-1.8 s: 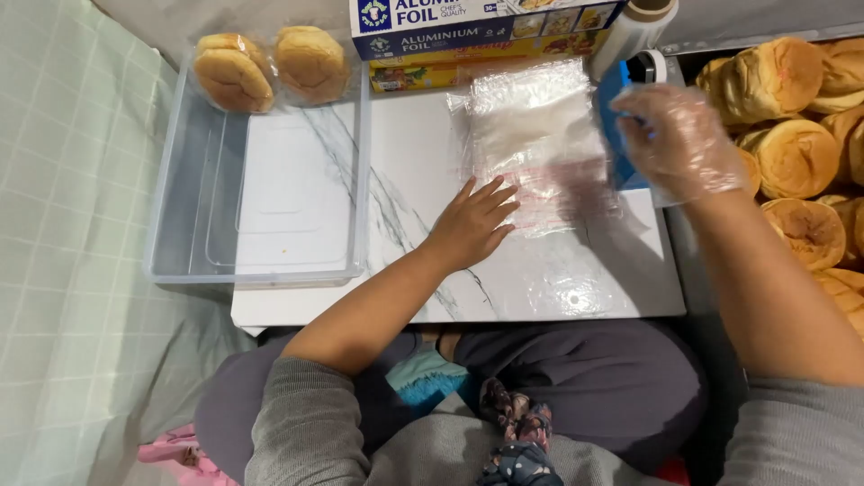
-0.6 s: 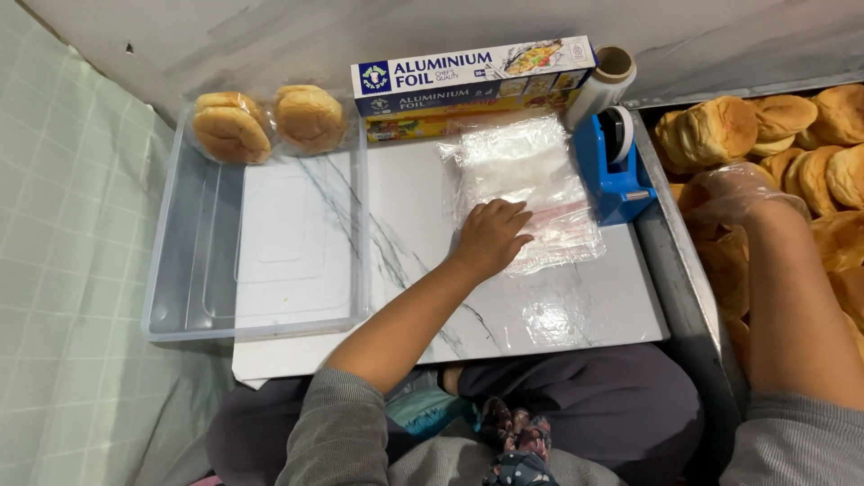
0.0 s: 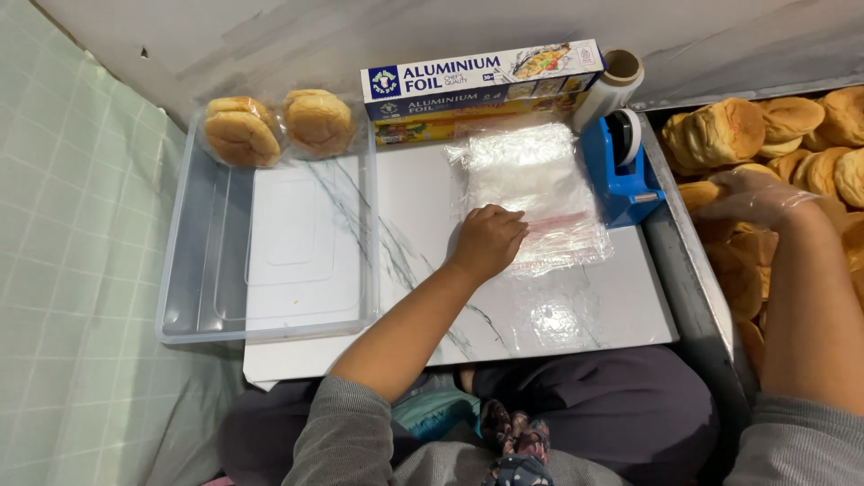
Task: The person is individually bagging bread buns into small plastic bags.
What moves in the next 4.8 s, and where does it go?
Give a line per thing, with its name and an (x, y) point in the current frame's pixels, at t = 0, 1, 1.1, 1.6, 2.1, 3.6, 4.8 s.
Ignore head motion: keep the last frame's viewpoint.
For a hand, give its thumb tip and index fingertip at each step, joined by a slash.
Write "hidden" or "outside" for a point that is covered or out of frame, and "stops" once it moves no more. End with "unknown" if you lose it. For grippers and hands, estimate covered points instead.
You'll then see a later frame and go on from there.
round golden bread bun: (707, 207) (578, 261) (570, 272) (558, 246) (553, 208) (550, 199) (537, 200)
small clear plastic bag: (529, 189) (530, 194) (530, 194) (532, 193) (538, 189) (544, 180) (536, 193)
left hand: (523, 230)/(523, 225) (518, 220)/(525, 206) (519, 224)/(527, 205) (528, 222)/(551, 209) (535, 233)/(565, 219) (538, 229)/(517, 191) (559, 262)/(536, 257)
right hand: (699, 220)/(722, 185) (583, 251)/(555, 219) (574, 261)/(545, 226) (568, 231)/(557, 202) (571, 224)/(570, 212) (571, 211)/(573, 200) (564, 207)/(563, 202)

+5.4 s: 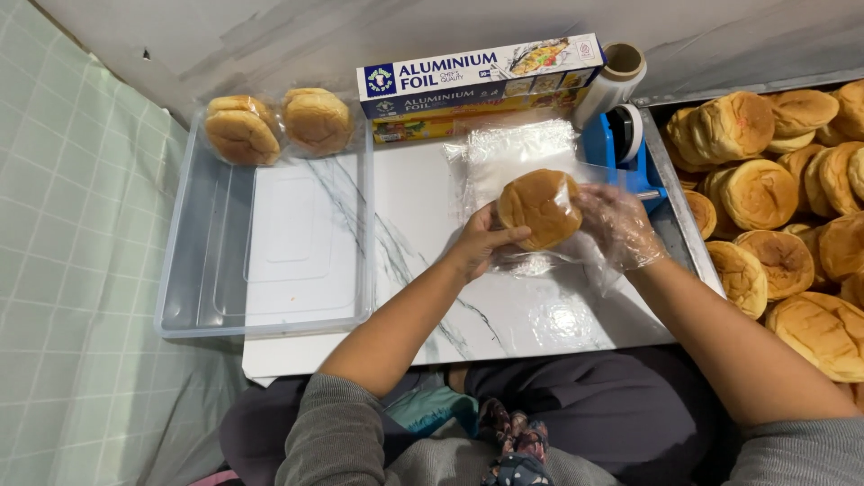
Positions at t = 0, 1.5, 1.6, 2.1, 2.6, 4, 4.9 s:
round golden bread bun: (540, 209) (550, 209) (551, 208) (544, 213) (534, 204) (528, 223) (523, 209)
small clear plastic bag: (553, 209) (562, 209) (563, 208) (555, 215) (545, 205) (545, 216) (542, 194)
left hand: (528, 232)/(521, 207) (534, 251)/(528, 211) (537, 256)/(532, 218) (534, 253)/(527, 218) (537, 248)/(510, 180) (525, 236)/(518, 204) (515, 227)/(514, 200)
right hand: (582, 194)/(583, 181) (566, 207)/(568, 213) (551, 196)/(549, 205) (577, 201)/(575, 196) (568, 213)/(565, 187) (562, 218)/(564, 209) (557, 224)/(551, 195)

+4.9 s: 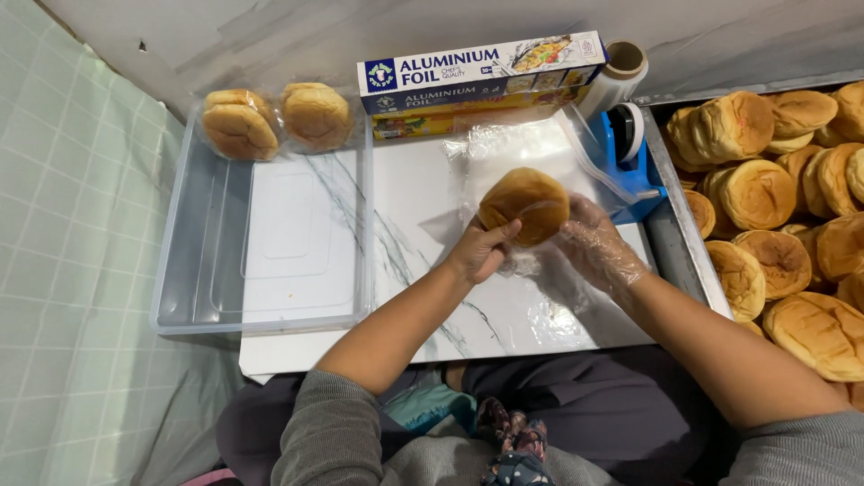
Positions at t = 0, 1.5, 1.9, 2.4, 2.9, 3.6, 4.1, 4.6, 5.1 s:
round golden bread bun: (524, 207) (536, 212) (529, 196) (527, 201) (531, 207) (532, 208) (536, 202) (545, 208) (519, 239)
small clear plastic bag: (543, 192) (539, 207) (530, 195) (529, 201) (531, 210) (532, 210) (536, 205) (545, 204) (521, 239)
left hand: (516, 224)/(515, 197) (501, 187)/(508, 186) (492, 187)/(499, 185) (492, 187)/(496, 195) (486, 213)/(486, 189) (488, 217)/(492, 193) (508, 215)/(512, 196) (518, 220)/(508, 173) (520, 245)/(524, 218)
right hand: (558, 222)/(552, 193) (597, 195)/(592, 192) (574, 197)/(572, 192) (577, 195)/(578, 192) (570, 222)/(584, 235) (573, 203)/(578, 195) (550, 217)/(544, 203) (569, 210)/(569, 203) (563, 208)/(577, 176)

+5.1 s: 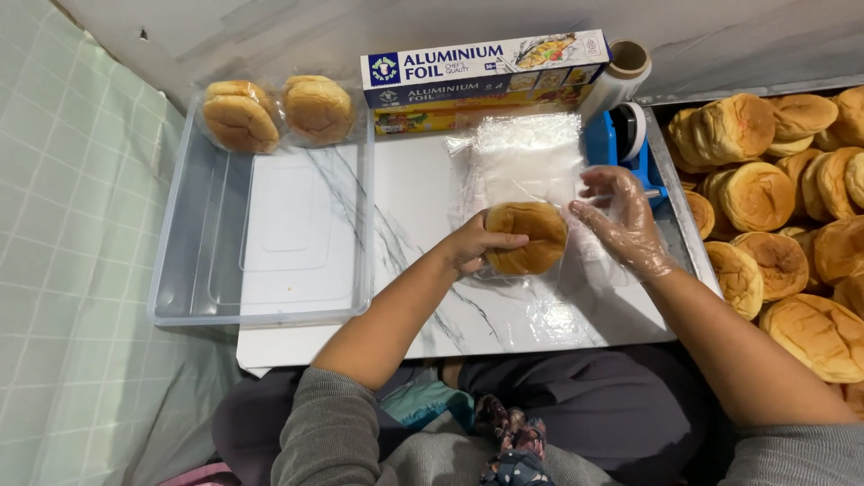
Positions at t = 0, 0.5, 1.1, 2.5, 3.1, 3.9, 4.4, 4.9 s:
round golden bread bun: (525, 238) (532, 248) (535, 240) (311, 118) (317, 126) stops
small clear plastic bag: (527, 238) (536, 247) (541, 235) (314, 119) (320, 128) (316, 134) stops
left hand: (525, 243)/(530, 217) (532, 253)/(537, 222) (528, 257)/(546, 211) (312, 122)/(292, 72) (329, 129)/(308, 84) (491, 257)/(490, 262) (493, 264)/(506, 267) (509, 272)/(519, 276)
right hand: (570, 207)/(585, 175) (579, 202)/(577, 211) (630, 179)/(624, 174) (596, 192)/(596, 174) (586, 189)/(589, 172) (586, 188)/(587, 177) (577, 201)/(578, 190) (580, 192)/(582, 183)

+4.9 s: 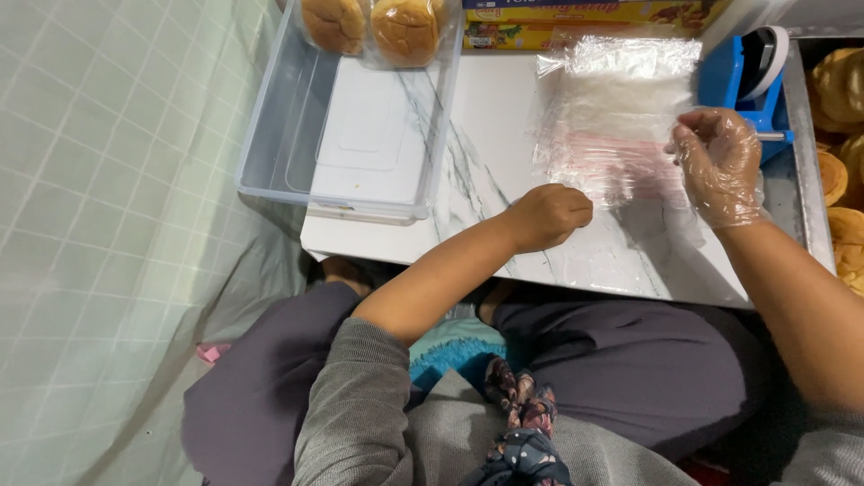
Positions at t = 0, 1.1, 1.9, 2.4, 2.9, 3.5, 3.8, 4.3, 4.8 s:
small clear plastic bag: (624, 108) (624, 108) (624, 108) (624, 108) (617, 113) (647, 109) (636, 109) (623, 120) (621, 118)
left hand: (572, 214)/(582, 219) (580, 229)/(584, 236) (613, 174)/(623, 147) (604, 153)/(611, 153) (601, 159)/(610, 144) (594, 161)/(592, 91) (597, 147)/(558, 82) (612, 153)/(615, 151) (603, 154)/(612, 148)
right hand: (680, 133)/(685, 121) outside (800, 103)/(797, 88) (635, 170)/(637, 154) (640, 163)/(643, 159) (718, 97)/(728, 104) (739, 89)/(746, 102) (650, 145)/(652, 144) (657, 146)/(659, 146)

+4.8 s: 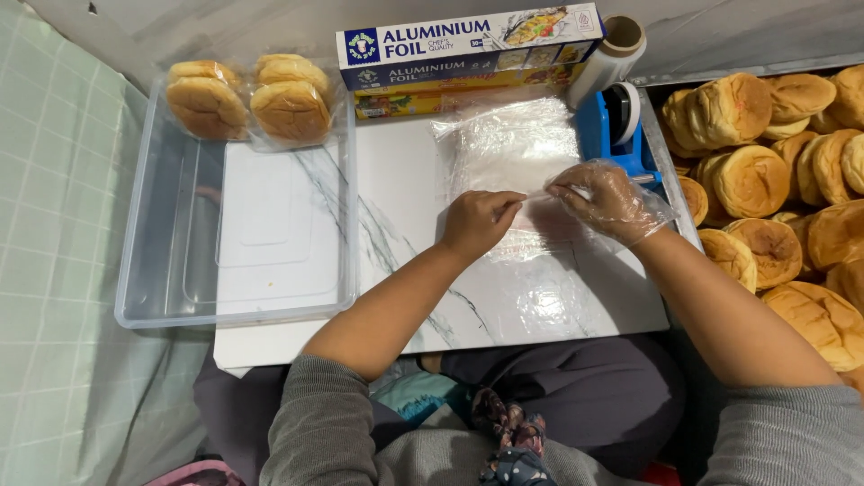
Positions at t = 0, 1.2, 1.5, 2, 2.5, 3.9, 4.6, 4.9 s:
small clear plastic bag: (520, 173) (521, 171) (524, 165) (532, 151) (535, 155) (542, 200) (536, 194) (520, 179)
left hand: (512, 206)/(519, 199) (522, 197)/(536, 184) (532, 218)/(554, 184) (531, 215)/(548, 180) (537, 225)/(558, 193) (506, 196)/(510, 160) (486, 183)/(500, 166) (469, 178)/(481, 160)
right hand: (556, 191)/(557, 190) (529, 218)/(516, 208) (543, 202)/(529, 180) (562, 180)/(552, 130) (578, 171)/(554, 126) (534, 208)/(513, 174) (624, 195)/(599, 187) (783, 219)/(767, 184)

